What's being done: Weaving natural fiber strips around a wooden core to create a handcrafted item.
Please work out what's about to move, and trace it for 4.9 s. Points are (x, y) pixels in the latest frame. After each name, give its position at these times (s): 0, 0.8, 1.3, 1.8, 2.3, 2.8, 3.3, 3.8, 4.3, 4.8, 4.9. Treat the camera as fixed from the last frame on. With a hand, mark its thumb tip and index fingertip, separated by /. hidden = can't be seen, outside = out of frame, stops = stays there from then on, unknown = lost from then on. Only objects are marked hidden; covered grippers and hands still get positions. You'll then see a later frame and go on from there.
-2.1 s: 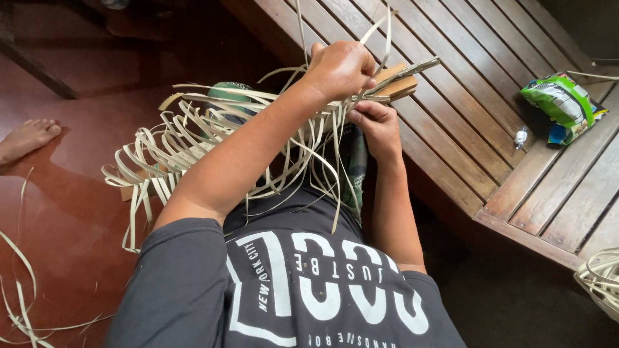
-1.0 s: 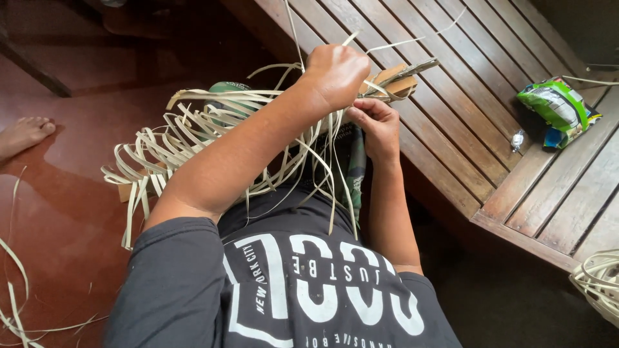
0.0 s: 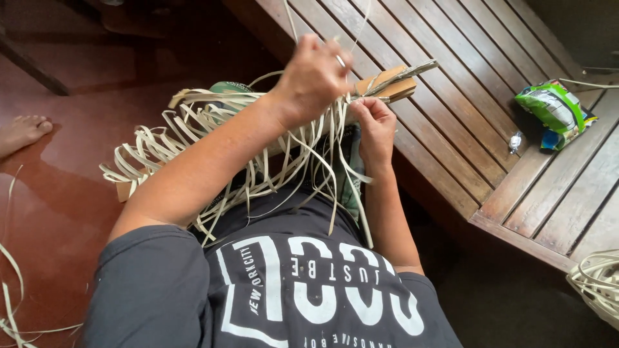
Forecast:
left hand: (341, 73)/(346, 78) (352, 107)/(340, 104) (344, 104)/(346, 109) (352, 111)/(355, 120) (345, 99)/(336, 103) (344, 104)/(340, 106) (324, 83)/(329, 100) (345, 106)/(345, 112) (337, 104)/(341, 114) (347, 104)/(350, 112) (347, 105)/(351, 113)
right hand: (353, 103)/(354, 107) (356, 107)/(358, 106) (356, 117)/(348, 129) (375, 99)/(371, 103) (352, 102)/(353, 104) (353, 103)/(356, 109) (354, 110)/(360, 114) (359, 103)/(367, 104) (347, 117)/(350, 114) (340, 124)/(344, 117) (346, 120)/(349, 112)

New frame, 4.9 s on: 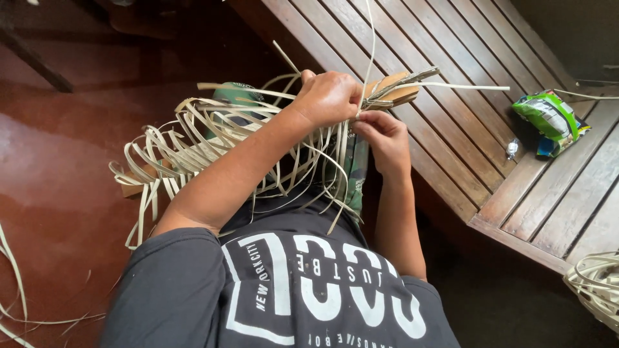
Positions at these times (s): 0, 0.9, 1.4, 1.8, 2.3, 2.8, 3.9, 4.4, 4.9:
left hand: (353, 106)/(356, 114) (356, 106)/(358, 114) (361, 108)/(357, 115) (352, 95)/(356, 106) (360, 83)/(351, 92) (340, 101)/(336, 109) (396, 91)/(390, 100) (353, 89)/(352, 89) (356, 109)/(351, 100)
right hand: (351, 121)/(355, 114) (367, 104)/(372, 114) (363, 110)/(368, 109) (405, 106)/(417, 89) (359, 102)/(359, 98) (354, 106)/(358, 113) (357, 110)/(362, 113) (354, 111)/(361, 106) (360, 106)/(364, 110)

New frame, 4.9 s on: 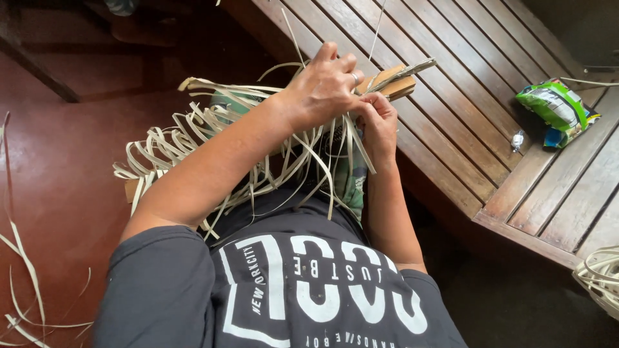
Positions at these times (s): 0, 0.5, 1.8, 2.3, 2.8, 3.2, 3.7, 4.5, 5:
left hand: (350, 108)/(345, 98) (344, 101)/(340, 113) (356, 100)/(350, 103) (354, 103)/(351, 109) (347, 86)/(344, 90) (353, 96)/(344, 93) (326, 77)/(320, 75) (335, 92)/(323, 77) (308, 120)/(301, 125)
right hand: (355, 104)/(358, 108) (359, 98)/(355, 102) (352, 105)/(360, 103) (364, 86)/(365, 83) (355, 98)/(354, 97) (353, 100)/(352, 103) (352, 101)/(356, 110) (347, 108)/(350, 109) (338, 123)/(346, 107)

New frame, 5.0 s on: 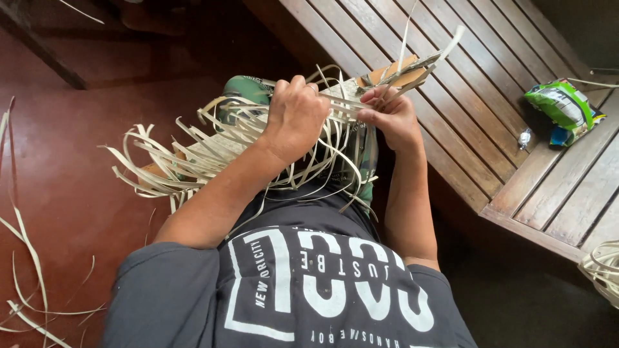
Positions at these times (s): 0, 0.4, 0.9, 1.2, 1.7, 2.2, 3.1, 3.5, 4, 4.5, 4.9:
left hand: (326, 110)/(319, 115) (350, 119)/(335, 118) (390, 132)/(402, 102) (365, 90)/(361, 87) (338, 102)/(342, 102) (330, 93)/(328, 87) (328, 103)/(319, 110) (327, 104)/(321, 111) (324, 96)/(316, 88) (369, 94)/(363, 97) (360, 91)/(360, 94)
right hand: (355, 114)/(364, 98) (348, 107)/(363, 97) (356, 106)/(360, 97) (351, 111)/(358, 93) (365, 104)/(369, 90) (371, 116)/(376, 114) (383, 105)/(388, 105) (345, 121)/(345, 116) (372, 101)/(374, 93) (371, 96)/(372, 94) (369, 82)/(377, 80)

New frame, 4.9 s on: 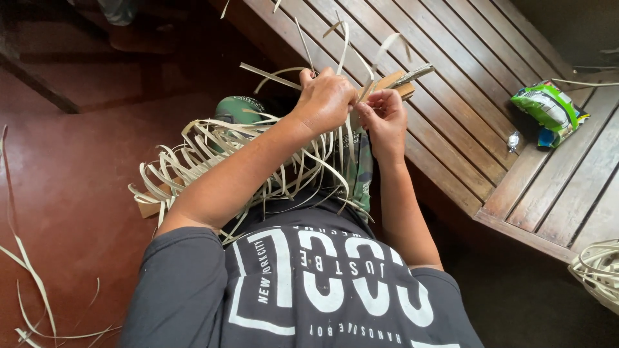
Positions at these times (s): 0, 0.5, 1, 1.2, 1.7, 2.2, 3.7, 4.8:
left hand: (351, 109)/(351, 113) (357, 107)/(354, 109) (356, 111)/(360, 113) (356, 108)/(358, 112) (363, 111)/(366, 101) (362, 113)/(369, 98) (360, 107)/(366, 111) (358, 99)/(363, 85)
right hand: (359, 102)/(367, 100) (356, 109)/(366, 105) (361, 95)/(371, 85) (356, 91)/(363, 82) (363, 99)/(374, 85) (370, 95)/(375, 93) (354, 117)/(358, 112) (355, 110)/(356, 114)

